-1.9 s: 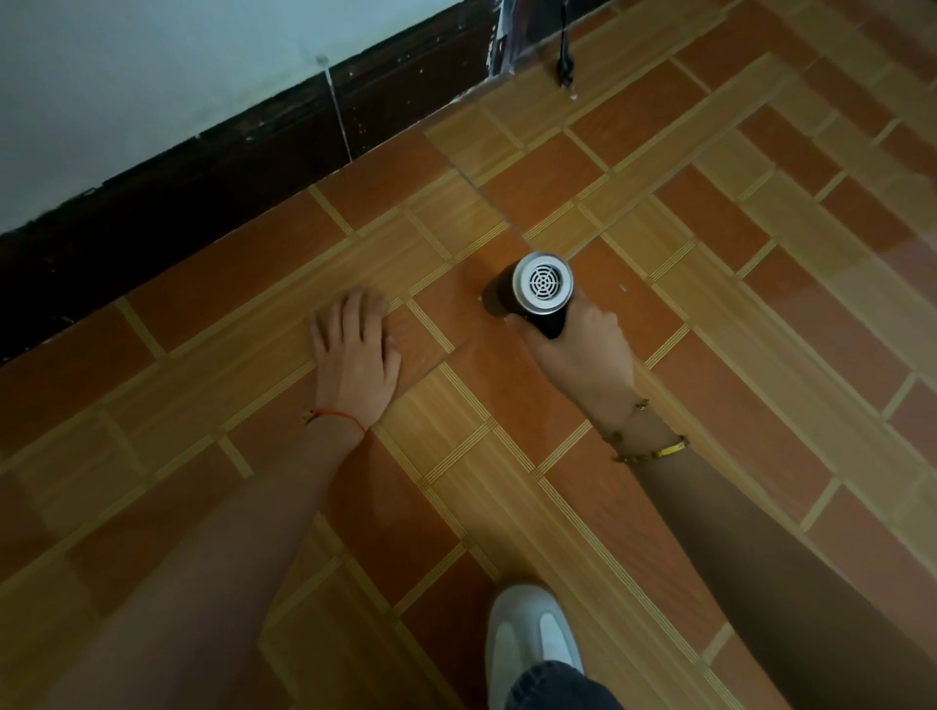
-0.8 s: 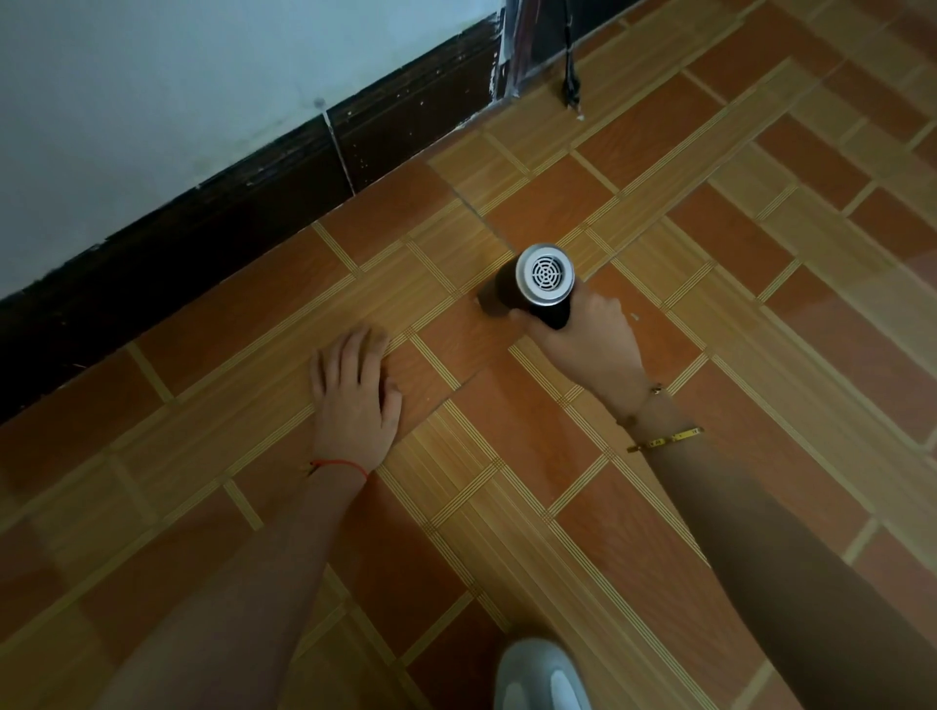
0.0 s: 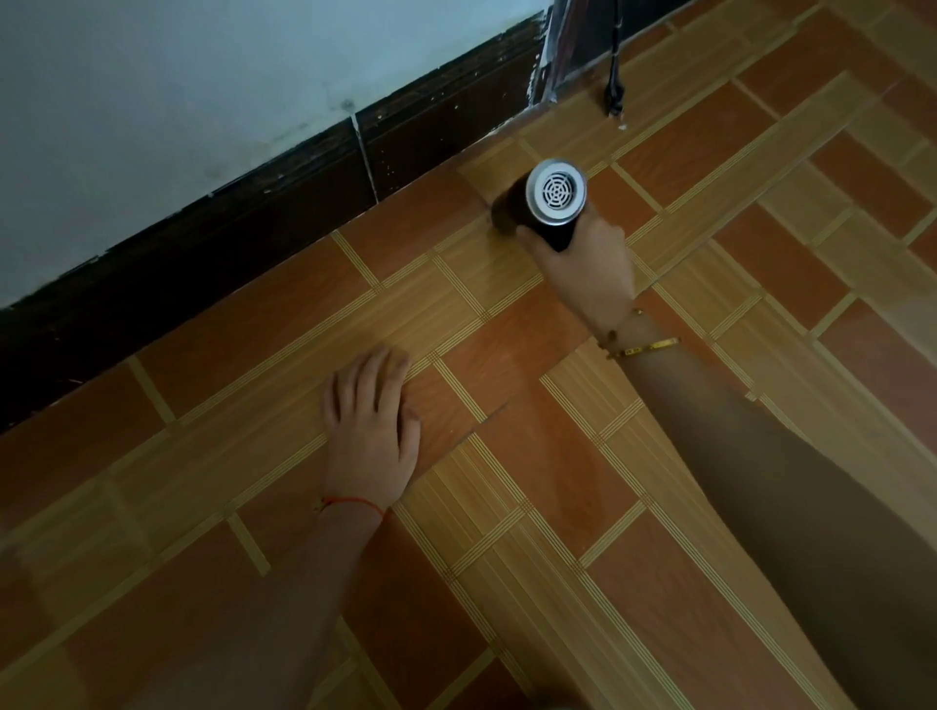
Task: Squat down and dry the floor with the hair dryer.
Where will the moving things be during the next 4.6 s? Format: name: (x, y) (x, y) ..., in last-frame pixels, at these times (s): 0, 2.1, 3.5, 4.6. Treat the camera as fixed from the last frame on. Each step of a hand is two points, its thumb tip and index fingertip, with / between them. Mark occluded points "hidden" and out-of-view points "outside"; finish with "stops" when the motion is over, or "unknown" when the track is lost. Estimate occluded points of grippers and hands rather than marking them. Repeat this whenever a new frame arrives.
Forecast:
black cordless hair dryer: (545, 202) (660, 302) (580, 206) (557, 305)
right hand: (519, 226)/(562, 191) (634, 332)/(664, 317) (555, 227)/(603, 190) (537, 334)/(569, 303)

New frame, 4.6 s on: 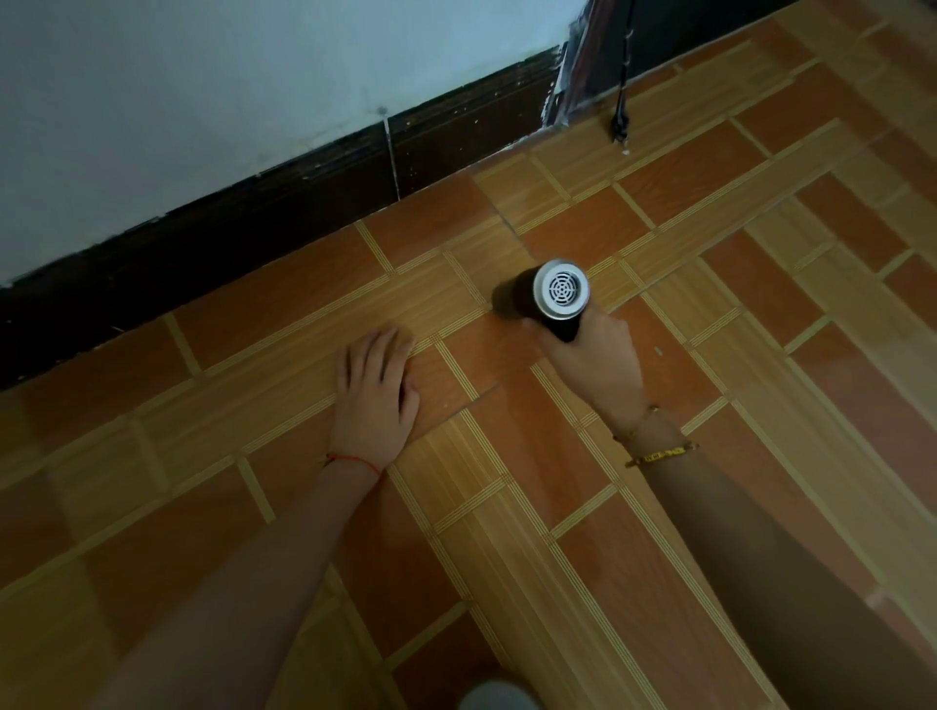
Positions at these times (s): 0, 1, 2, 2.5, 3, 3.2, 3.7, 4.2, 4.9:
black cordless hair dryer: (548, 296) (421, 382) (292, 427) (232, 452) (195, 478) (188, 495) (179, 470) (96, 418) (26, 401)
left hand: (406, 380)/(407, 340) (265, 484)/(253, 450) (176, 556)/(167, 513) (130, 612)/(110, 576) (95, 653)/(81, 611) (99, 646)/(76, 610) (98, 638)/(69, 605) stops
right hand: (527, 319)/(559, 296) (409, 420)/(423, 374) (289, 462)/(290, 387) (227, 496)/(243, 423) (190, 518)/(202, 447) (187, 537)/(195, 468) (172, 510)/(194, 445) (88, 460)/(102, 386) (12, 438)/(32, 361)

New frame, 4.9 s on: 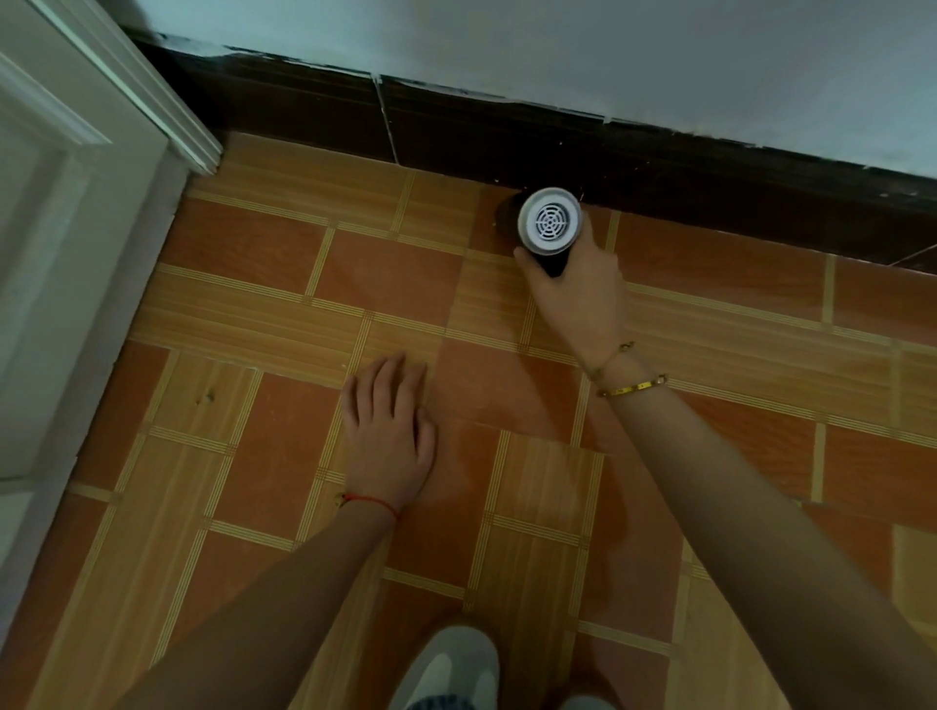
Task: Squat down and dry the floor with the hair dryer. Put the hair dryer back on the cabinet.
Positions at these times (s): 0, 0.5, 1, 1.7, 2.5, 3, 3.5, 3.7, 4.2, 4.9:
black cordless hair dryer: (542, 225) (471, 267) (591, 319) (662, 391) (653, 419) (628, 395) (764, 337) hidden hidden hidden
left hand: (420, 408)/(414, 368) (420, 409)/(415, 368) (422, 412)/(413, 372) (569, 361)/(578, 374) (585, 382)/(588, 382) (573, 368)/(571, 369) (662, 283)/(647, 291) unknown
right hand: (519, 246)/(564, 199) (456, 293)/(482, 233) (573, 350)/(607, 298) (649, 396)/(623, 422) (643, 428)/(624, 463) (625, 408)/(597, 422) (781, 354)/(699, 397) unknown

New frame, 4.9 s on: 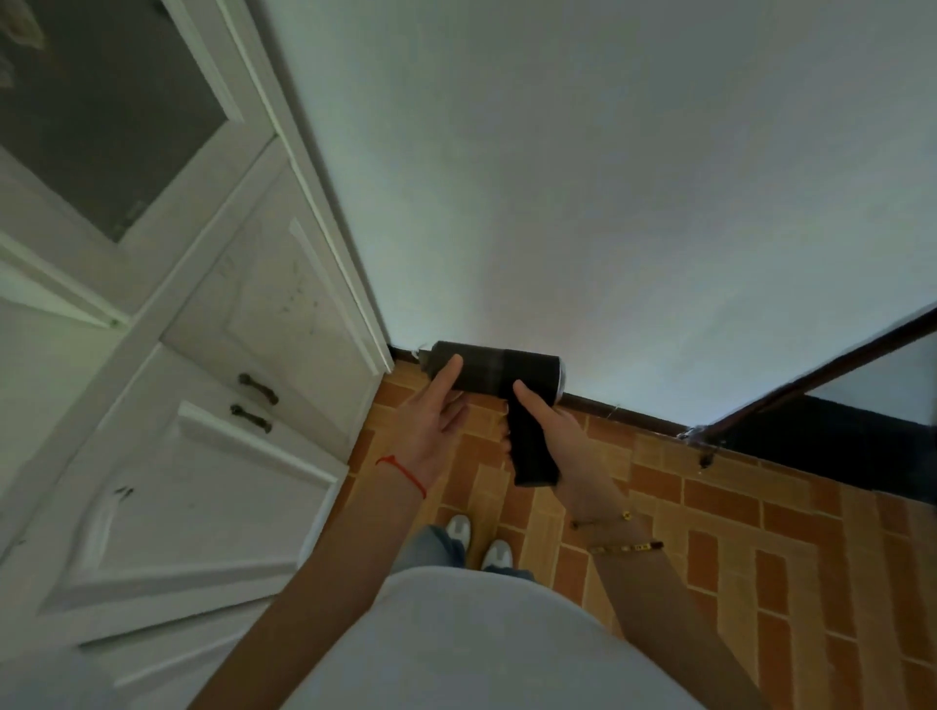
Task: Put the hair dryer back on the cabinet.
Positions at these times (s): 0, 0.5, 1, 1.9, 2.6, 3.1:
black cordless hair dryer: (509, 381) (314, 466) outside outside outside outside
left hand: (462, 366)/(465, 362) (254, 483)/(265, 478) outside outside outside outside
right hand: (508, 389)/(499, 412) (308, 481)/(321, 501) outside outside outside outside

